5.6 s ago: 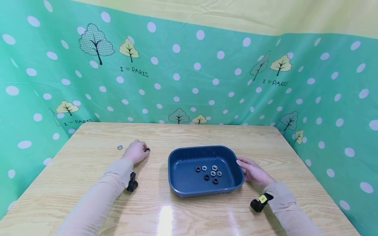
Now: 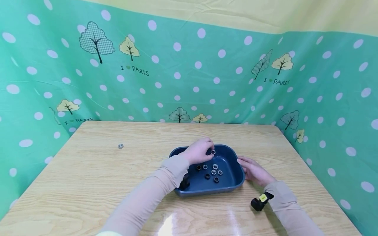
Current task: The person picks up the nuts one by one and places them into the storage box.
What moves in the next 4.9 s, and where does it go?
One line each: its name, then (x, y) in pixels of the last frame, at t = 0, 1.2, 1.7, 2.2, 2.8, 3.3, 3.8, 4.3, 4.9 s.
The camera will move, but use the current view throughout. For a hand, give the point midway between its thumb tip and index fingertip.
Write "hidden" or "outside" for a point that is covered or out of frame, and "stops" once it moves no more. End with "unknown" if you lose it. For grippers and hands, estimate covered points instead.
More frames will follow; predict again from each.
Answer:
black hex nut: (213, 152) (222, 161) stops
left hand: (212, 155) (220, 165) (220, 165) (220, 166) (222, 164) (224, 159) (216, 154) (207, 160) (187, 158)

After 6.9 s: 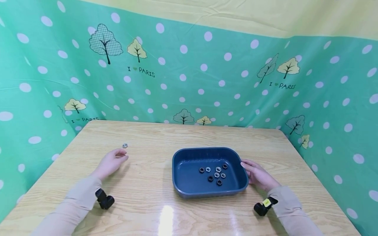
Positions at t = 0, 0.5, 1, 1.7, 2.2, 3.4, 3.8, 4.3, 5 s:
silver hex nut: (125, 146) (125, 146) (125, 146) (125, 146) (125, 145) (124, 146) (124, 144) (125, 142) (133, 140)
left hand: (123, 156) (117, 152) (119, 148) (120, 149) (120, 148) (119, 150) (118, 147) (121, 144) (128, 141)

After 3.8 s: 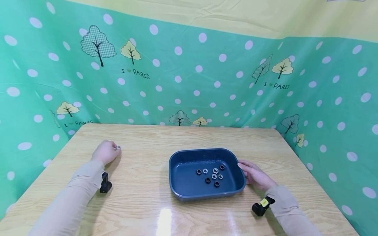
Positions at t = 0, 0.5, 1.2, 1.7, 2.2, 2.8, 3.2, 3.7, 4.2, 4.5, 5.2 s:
silver hex nut: (119, 147) (120, 146) (128, 143) (133, 142) (139, 143) (155, 144) (167, 144) (185, 141) (199, 145) (202, 146) (207, 153)
left hand: (113, 150) (116, 148) (123, 145) (128, 144) (134, 145) (151, 146) (164, 146) (183, 144) (197, 147) (201, 148) (205, 156)

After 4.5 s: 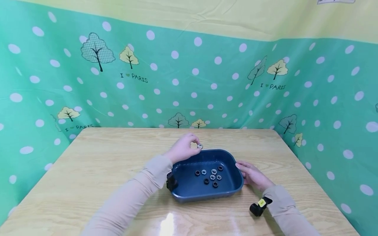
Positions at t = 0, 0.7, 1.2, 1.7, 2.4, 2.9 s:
silver hex nut: (200, 146) (204, 154) (206, 165) (203, 173) (199, 178) (198, 180)
left hand: (198, 149) (203, 156) (204, 167) (201, 175) (196, 182) (195, 182)

